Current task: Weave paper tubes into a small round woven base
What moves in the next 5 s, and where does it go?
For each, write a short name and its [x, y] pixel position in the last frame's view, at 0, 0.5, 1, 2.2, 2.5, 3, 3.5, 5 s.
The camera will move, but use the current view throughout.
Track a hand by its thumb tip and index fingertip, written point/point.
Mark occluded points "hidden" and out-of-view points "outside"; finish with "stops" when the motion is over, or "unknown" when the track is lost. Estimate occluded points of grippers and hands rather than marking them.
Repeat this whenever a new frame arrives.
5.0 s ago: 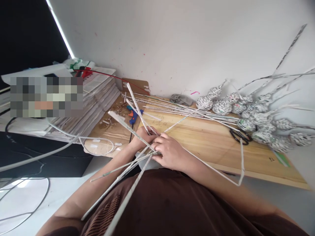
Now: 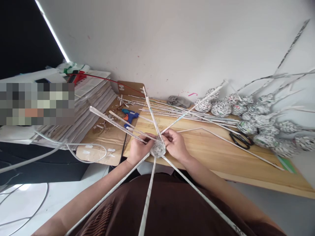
woven paper-tube base with spokes: [158, 148] [159, 147] [157, 145] [157, 144] [157, 143] [159, 141] [159, 142] [161, 139]
left hand: [155, 139]/[155, 138] [155, 139]/[156, 138] [153, 137]/[154, 136] [160, 135]/[158, 134] [158, 135]/[157, 134] [159, 134]/[159, 133] stops
right hand: [158, 137]/[160, 137] [167, 128]/[167, 132] [162, 134]/[163, 137] [163, 134]/[163, 135] [163, 134]/[164, 134] [163, 130]/[164, 132] [164, 133]/[164, 132] [158, 132]/[159, 134]

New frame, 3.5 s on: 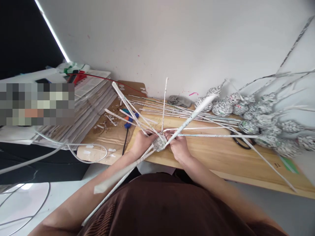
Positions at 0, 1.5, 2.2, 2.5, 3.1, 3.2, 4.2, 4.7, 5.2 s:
woven paper-tube base with spokes: [160, 142] [162, 139] [156, 141] [153, 143] [153, 145] [153, 145] [153, 147] [153, 148] [154, 145]
left hand: [160, 134]/[160, 134] [159, 132]/[159, 132] [153, 139]/[155, 134] [148, 147]/[153, 133] [149, 143]/[147, 136] [151, 145]/[149, 138] [150, 139]/[149, 138] [152, 136]/[152, 137] [150, 136]/[152, 136]
right hand: [164, 133]/[165, 132] [158, 132]/[160, 134] [151, 137]/[153, 136] [152, 139]/[152, 138] [154, 139]/[152, 137] [153, 139]/[151, 139] [153, 140]/[151, 139] [154, 141]/[152, 141] [157, 130]/[156, 133]

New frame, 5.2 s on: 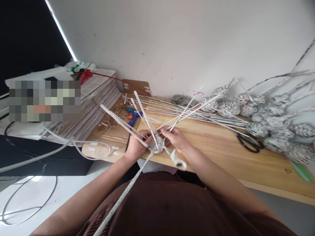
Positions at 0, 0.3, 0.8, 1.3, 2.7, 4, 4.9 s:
right hand: [161, 129]/[159, 132] [160, 129]/[160, 130] [161, 130]/[162, 130] [161, 130]/[162, 129] [163, 135]/[161, 137] [166, 147]/[164, 133] [174, 141]/[171, 141]

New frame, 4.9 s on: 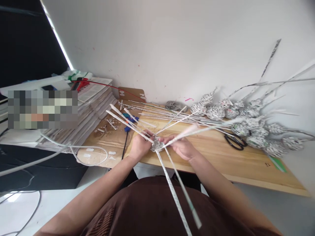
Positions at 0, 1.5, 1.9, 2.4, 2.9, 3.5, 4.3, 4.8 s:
woven paper-tube base with spokes: [157, 145] [160, 154] [158, 152] [157, 152] [158, 152] [158, 153] [156, 153] [156, 150]
left hand: [153, 137]/[153, 137] [156, 145]/[157, 145] [154, 144]/[155, 144] [154, 143]/[155, 145] [153, 144]/[154, 144] [157, 145]/[158, 144] [154, 143]/[155, 143] [152, 142]/[153, 142]
right hand: [169, 142]/[166, 143] [175, 107]/[174, 107] [215, 122]/[210, 110] [161, 143]/[160, 144] [162, 142]/[162, 144] [166, 144]/[161, 146] [165, 150]/[160, 147] [162, 156]/[156, 156]

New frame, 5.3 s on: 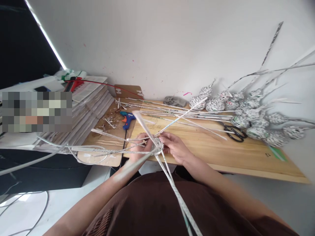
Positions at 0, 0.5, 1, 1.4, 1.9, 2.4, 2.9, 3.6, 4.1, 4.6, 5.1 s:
woven paper-tube base with spokes: [157, 146] [158, 149] [156, 151] [155, 150] [154, 152] [153, 154] [153, 154] [152, 151] [155, 152] stops
right hand: [160, 138]/[158, 136] [157, 136]/[160, 139] [154, 138]/[157, 140] [153, 137]/[156, 140] [153, 139]/[155, 141] [151, 141]/[153, 144] [155, 139]/[154, 144] [159, 150]/[156, 144] [162, 130]/[163, 134] [163, 133]/[163, 131] [164, 142]/[161, 143]

